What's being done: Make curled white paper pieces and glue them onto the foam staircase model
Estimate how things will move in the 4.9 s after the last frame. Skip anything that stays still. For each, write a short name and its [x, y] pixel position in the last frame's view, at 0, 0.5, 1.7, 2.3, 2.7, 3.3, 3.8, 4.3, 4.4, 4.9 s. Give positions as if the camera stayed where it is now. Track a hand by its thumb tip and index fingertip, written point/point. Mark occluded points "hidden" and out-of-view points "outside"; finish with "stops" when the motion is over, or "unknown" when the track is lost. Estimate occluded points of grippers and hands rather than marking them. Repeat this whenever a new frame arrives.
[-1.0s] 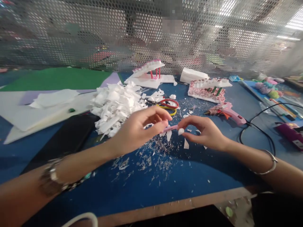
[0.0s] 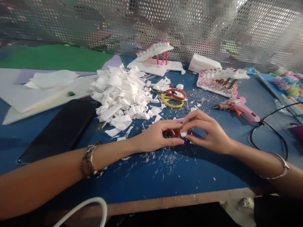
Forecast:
pink marker pen: [176, 120] [167, 118] [213, 136] [215, 136] [214, 140] [217, 143] [215, 143] [214, 139] [215, 135] [212, 135]
small curled white paper piece: [183, 134] [178, 136] stops
left hand: [185, 142]/[185, 138] [179, 140]/[181, 135] [176, 138]/[175, 138] [176, 137]/[173, 139] [176, 135]/[172, 139] [176, 136]/[172, 139] stops
right hand: [186, 136]/[182, 134] [184, 122]/[180, 117] [192, 138]/[189, 138] [191, 137]/[189, 139] [191, 139]/[190, 142] [191, 141]/[190, 143] [191, 141]/[191, 143] [191, 136]/[190, 138] [191, 135]/[190, 137] [190, 133]/[190, 136]

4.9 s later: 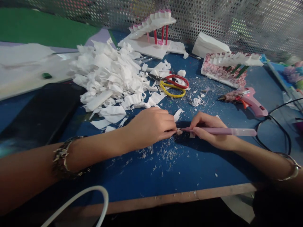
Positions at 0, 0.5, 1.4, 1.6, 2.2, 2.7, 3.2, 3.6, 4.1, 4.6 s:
left hand: [176, 131]/[172, 132] [168, 133]/[173, 133] [162, 138]/[175, 133] [161, 140]/[174, 133] [161, 143]/[176, 132] [161, 143]/[176, 133] [160, 142]/[176, 133] [156, 144]/[174, 133] stops

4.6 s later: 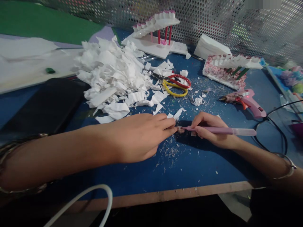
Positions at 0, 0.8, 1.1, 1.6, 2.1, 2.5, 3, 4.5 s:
pink marker pen: [220, 131] [234, 118] [233, 120] [223, 132] [221, 132] [221, 132] [221, 133] [219, 147]
left hand: [158, 142]/[175, 132] [181, 130]/[184, 129] [182, 134]/[179, 123] [175, 126]/[178, 129] [177, 126]/[177, 129] [177, 126]/[177, 130] [177, 125]/[177, 129] [177, 127]/[178, 127]
right hand: [195, 127]/[195, 129] [212, 110]/[212, 116] [209, 112]/[209, 118] [197, 130]/[196, 130] [192, 132]/[193, 132] [193, 131]/[193, 131] [192, 130]/[194, 132] [192, 135]/[191, 137]

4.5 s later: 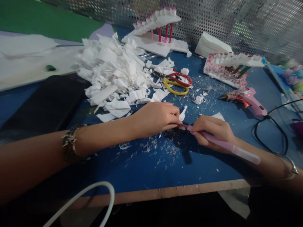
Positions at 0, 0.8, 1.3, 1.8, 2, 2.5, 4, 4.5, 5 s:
pink marker pen: [222, 144] [231, 127] [206, 128] [211, 131] stops
small curled white paper piece: [182, 127] [180, 129] [179, 128] [184, 103] [182, 94] [171, 66] [174, 69] [174, 73] [176, 79]
red and yellow scissors: [176, 83] [176, 83] [176, 83] [172, 77] [174, 75] [215, 78] [191, 88] [194, 91] [194, 91]
foam staircase model with green pillars and paper roses: [229, 69] [229, 69] [229, 69] [229, 69] [229, 69] [229, 69] [229, 69] [217, 69] [202, 69]
left hand: [178, 125]/[179, 125] [178, 127]/[179, 126] [179, 129]/[179, 127] [183, 107]/[183, 101] [185, 95]/[180, 92] [170, 64]/[166, 66] [174, 66]/[175, 63] [175, 69]/[177, 64] [181, 71]/[185, 68]
right hand: [194, 133]/[192, 135] [200, 122]/[197, 124] [198, 107]/[189, 105] [176, 86]/[176, 83] [179, 83]/[180, 79] [193, 89]/[195, 96] [185, 87]/[193, 89] unknown

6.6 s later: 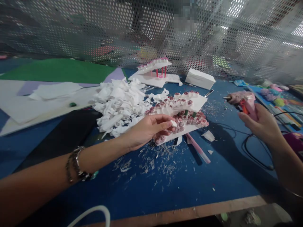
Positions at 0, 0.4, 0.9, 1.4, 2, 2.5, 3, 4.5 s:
small curled white paper piece: [174, 124] [174, 125] [175, 126] [175, 126] [175, 124] [174, 125] [183, 127] hidden
pink hot glue gun: [245, 102] [214, 113] [209, 114] [209, 113] [217, 111] [248, 109] [243, 122] [243, 122]
left hand: [174, 123]/[174, 124] [175, 125]/[174, 123] [176, 128]/[175, 124] [176, 128]/[175, 125] [176, 127]/[173, 124] [176, 127]/[173, 124] [183, 129]/[181, 126] [178, 135]/[175, 124]
right hand: [237, 113]/[251, 116] [213, 127]/[222, 121] [209, 128]/[215, 117] [210, 128]/[216, 117] [210, 128]/[222, 115] [239, 122]/[254, 117] [231, 113]/[235, 100] [200, 125]/[195, 125]

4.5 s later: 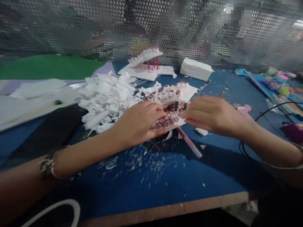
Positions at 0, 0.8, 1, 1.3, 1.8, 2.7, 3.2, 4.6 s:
left hand: [167, 131]/[165, 118] [164, 129]/[167, 116] [164, 128]/[168, 115] [164, 128]/[166, 117] [163, 128]/[165, 119] [162, 128]/[165, 119] [164, 130]/[166, 118] [171, 133]/[172, 122]
right hand: [187, 119]/[185, 120] [179, 122]/[179, 120] [179, 121]/[179, 120] [178, 119]/[179, 121] [180, 117]/[179, 118] [182, 122]/[178, 122] [181, 116]/[176, 117] [180, 119]/[180, 120]

